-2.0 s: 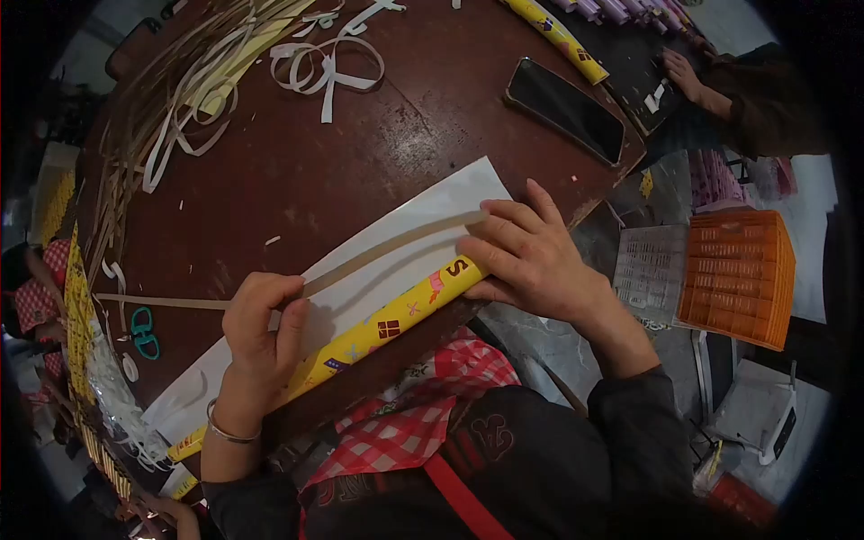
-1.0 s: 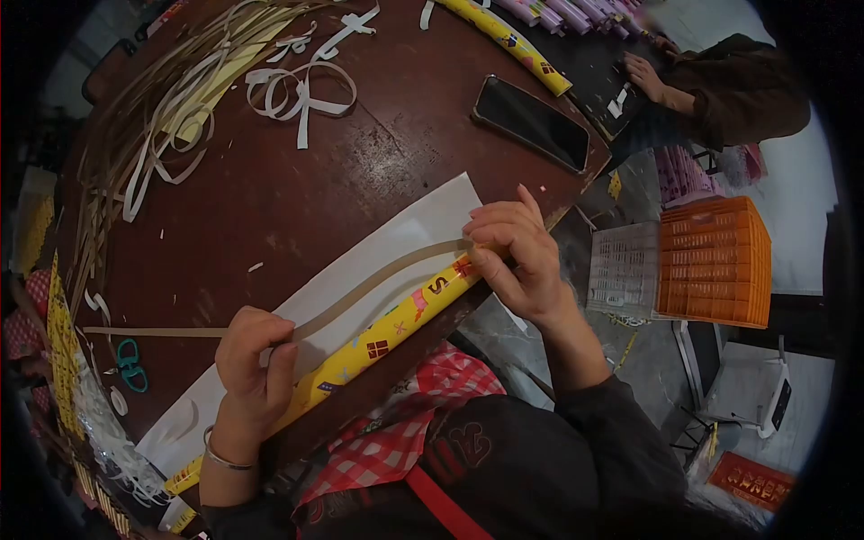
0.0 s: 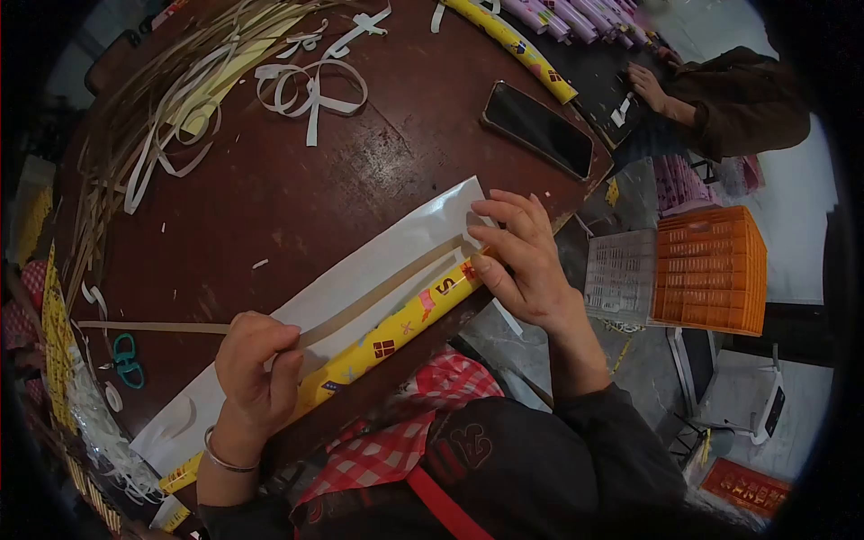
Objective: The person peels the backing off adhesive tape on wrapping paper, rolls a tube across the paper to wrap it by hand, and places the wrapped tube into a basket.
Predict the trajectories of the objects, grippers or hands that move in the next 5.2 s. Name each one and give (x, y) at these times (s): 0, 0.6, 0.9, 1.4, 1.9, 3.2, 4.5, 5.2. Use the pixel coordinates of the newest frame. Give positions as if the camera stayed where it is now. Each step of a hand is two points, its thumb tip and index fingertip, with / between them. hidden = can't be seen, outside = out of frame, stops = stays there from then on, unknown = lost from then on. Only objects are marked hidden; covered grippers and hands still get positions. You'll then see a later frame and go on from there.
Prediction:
long brown paper strip: (308, 337) (306, 335) (309, 334) (313, 312) (308, 306) (306, 307) (299, 308) (255, 339)
tube in yellow wrapping paper: (351, 363) (351, 363) (351, 363) (351, 363) (351, 363) (351, 363) (351, 363) (299, 397)
left hand: (301, 346)/(293, 331) (301, 347)/(291, 332) (305, 347)/(295, 332) (297, 331)/(302, 317) (289, 324)/(292, 315) unknown
right hand: (478, 258)/(478, 237) (492, 261)/(490, 247) (500, 252)/(495, 246) (502, 213)/(503, 208) (499, 193)/(501, 189) (489, 189)/(490, 185) (485, 187)/(489, 180) (345, 390)/(317, 337)

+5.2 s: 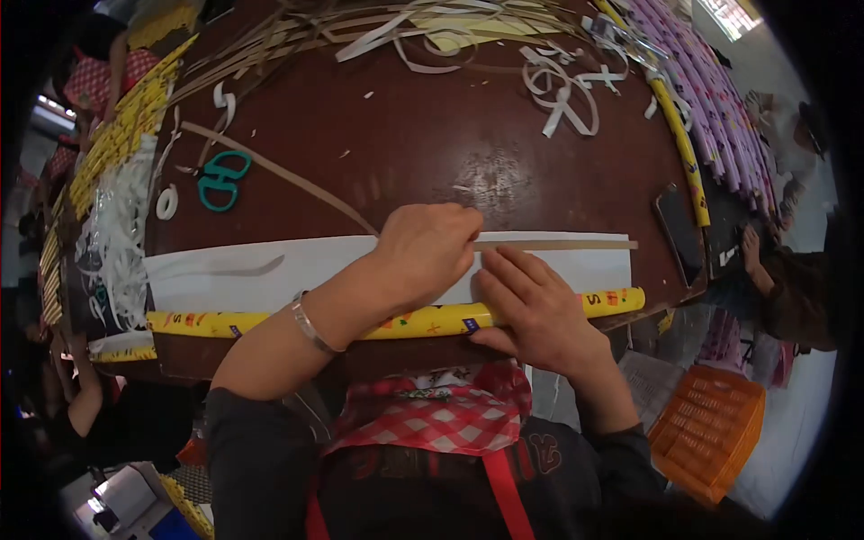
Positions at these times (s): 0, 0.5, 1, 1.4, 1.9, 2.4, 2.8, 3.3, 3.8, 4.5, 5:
long brown paper strip: (419, 244) (406, 245) (439, 244) (399, 245) (372, 248) (368, 248) (362, 250) (365, 251) (370, 253) (378, 248) (379, 249)
tube in yellow wrapping paper: (412, 321) (404, 319) (407, 317) (406, 319) (394, 319) (392, 319) (391, 319) (392, 318) (391, 319) (399, 322) (401, 323)
white tape backing strip: hidden hidden hidden (229, 106) hidden hidden hidden hidden hidden (182, 280) (186, 260)
left hand: (465, 243)/(462, 237) (459, 256)/(460, 248) (426, 248)/(429, 239) (324, 242)/(323, 238) (298, 246)/(291, 245) (299, 248)/(293, 249) (296, 248)/(288, 253) (288, 251)/(278, 256) (292, 251)/(278, 256) (299, 246)/(285, 251) (299, 248)/(285, 247)

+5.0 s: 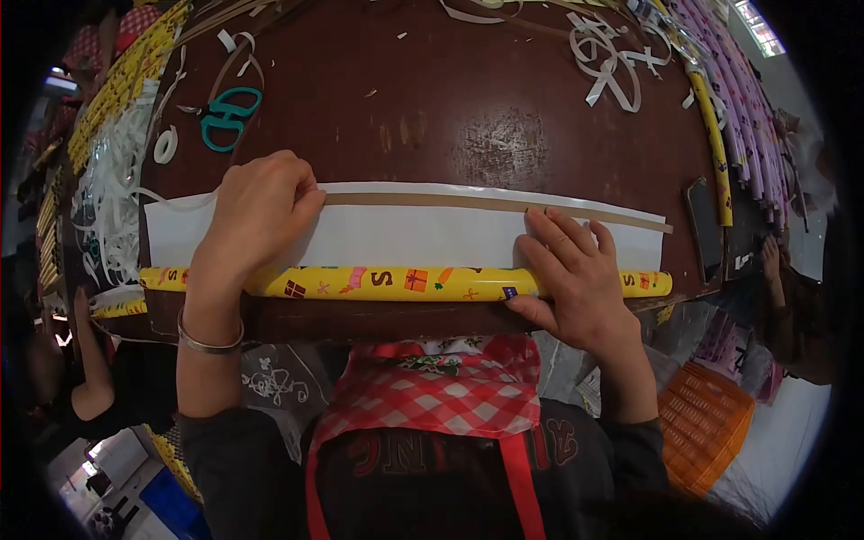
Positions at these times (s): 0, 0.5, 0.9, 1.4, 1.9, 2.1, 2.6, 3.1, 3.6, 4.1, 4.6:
long brown paper strip: (405, 198) (403, 198) (416, 198) (459, 201) (418, 200) (418, 186) (390, 186) (348, 179) (347, 181) (348, 182) (336, 179)
tube in yellow wrapping paper: (419, 283) (420, 283) (421, 283) (451, 284) (418, 281) (417, 270) (354, 262) (332, 256) (328, 260) (337, 249) (332, 250)
white tape backing strip: (182, 207) (182, 201) (195, 197) (179, 179) (233, 162) stops
left hand: (313, 192)/(295, 191) (314, 192)/(298, 191) (315, 192)/(300, 193) (331, 185)/(339, 169) (455, 236)/(471, 208) (389, 306)/(398, 269) (387, 293)/(394, 261) (400, 283)/(392, 267) (393, 294)/(386, 268) unknown

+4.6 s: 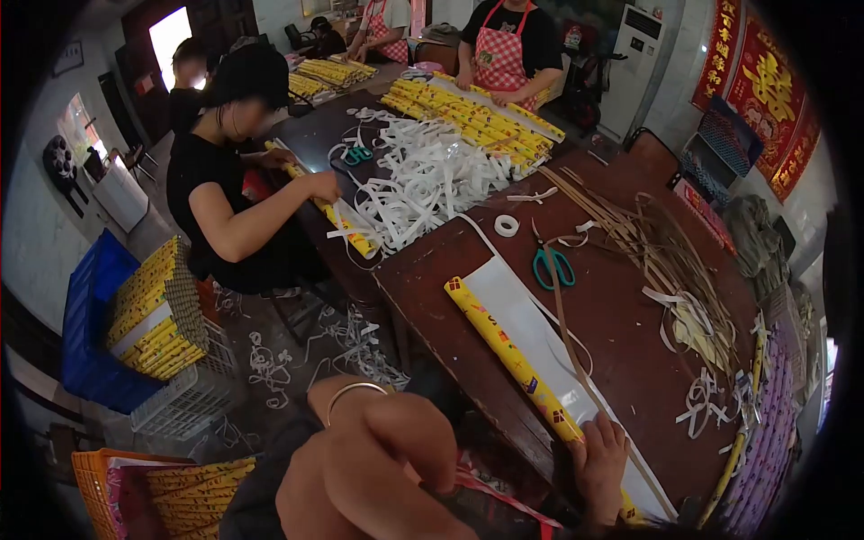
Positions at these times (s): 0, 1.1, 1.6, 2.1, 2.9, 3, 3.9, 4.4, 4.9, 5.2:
long brown paper strip: (575, 362) (586, 382) (587, 385) (575, 365) (590, 389) (591, 390) (591, 388) (591, 386) stops
tube in yellow wrapping paper: (533, 386) (544, 401) (542, 405) (535, 400) (551, 415) stops
white tape backing strip: (510, 270) (510, 270) (548, 319) (530, 280) (559, 298) (559, 298) (516, 271) (505, 266) (511, 270) (523, 246)
left hand: outside/(494, 527) (542, 308)/(545, 293) (546, 321)/(548, 314) (492, 227)/(489, 225) (461, 195)/(470, 181) (516, 259)/(524, 251) (522, 310)/(523, 300) (516, 301)/(518, 293) (503, 302)/(509, 297) (486, 259)/(498, 249)

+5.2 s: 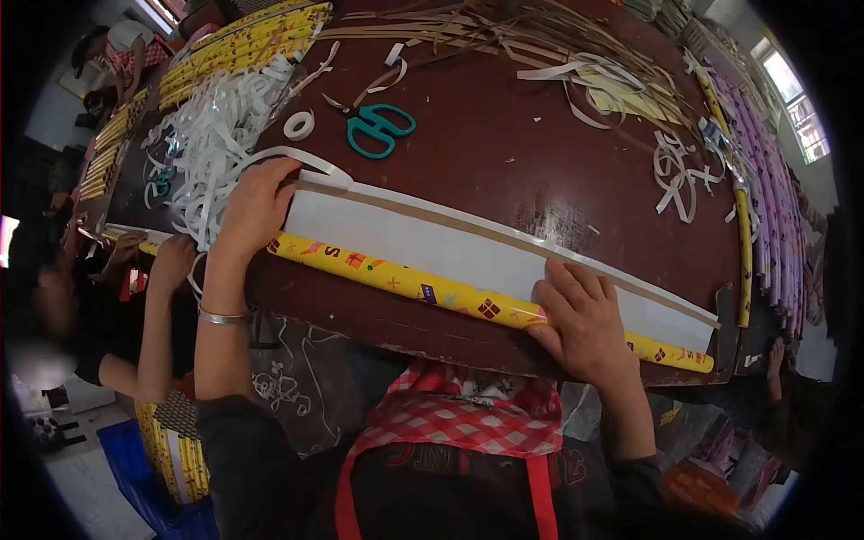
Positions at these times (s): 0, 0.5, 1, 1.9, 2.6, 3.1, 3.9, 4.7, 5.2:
long brown paper strip: (502, 238) (505, 238) (506, 244) (514, 241) (518, 242) (516, 241) (516, 242) (531, 250) (527, 250)
tube in yellow wrapping paper: (481, 305) (482, 304) (483, 305) (484, 306) (485, 306) (486, 306) (486, 307) (506, 314) (504, 312)
white tape backing strip: (286, 153) (310, 185) hidden hidden (282, 194) stops
left hand: (289, 185)/(294, 164) (283, 198)/(285, 191) (292, 183)/(288, 191) (298, 181)/(288, 185) (458, 327)/(466, 264) (449, 317)/(453, 253) (406, 306)/(404, 236) (447, 320)/(433, 257) (434, 308)/(435, 250)

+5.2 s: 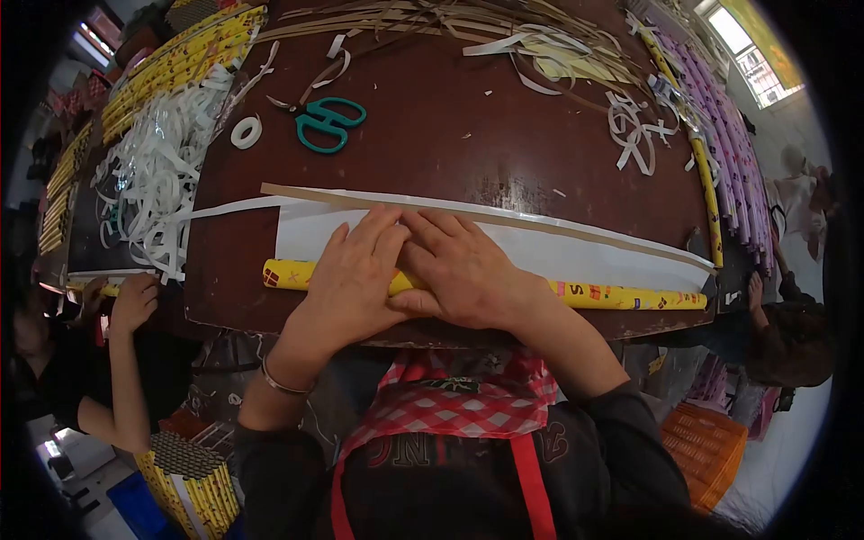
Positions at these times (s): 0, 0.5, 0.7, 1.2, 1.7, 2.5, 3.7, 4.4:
white tape backing strip: (240, 205) (248, 205) (262, 201) (254, 168) (245, 156) hidden hidden hidden
left hand: (414, 296)/(406, 236) (257, 194)/(252, 181) (257, 197)/(248, 191) (227, 161)/(221, 167) (203, 129)/(206, 139) (240, 185)/(240, 175) (278, 212)/(270, 181) (272, 195)/(268, 184)

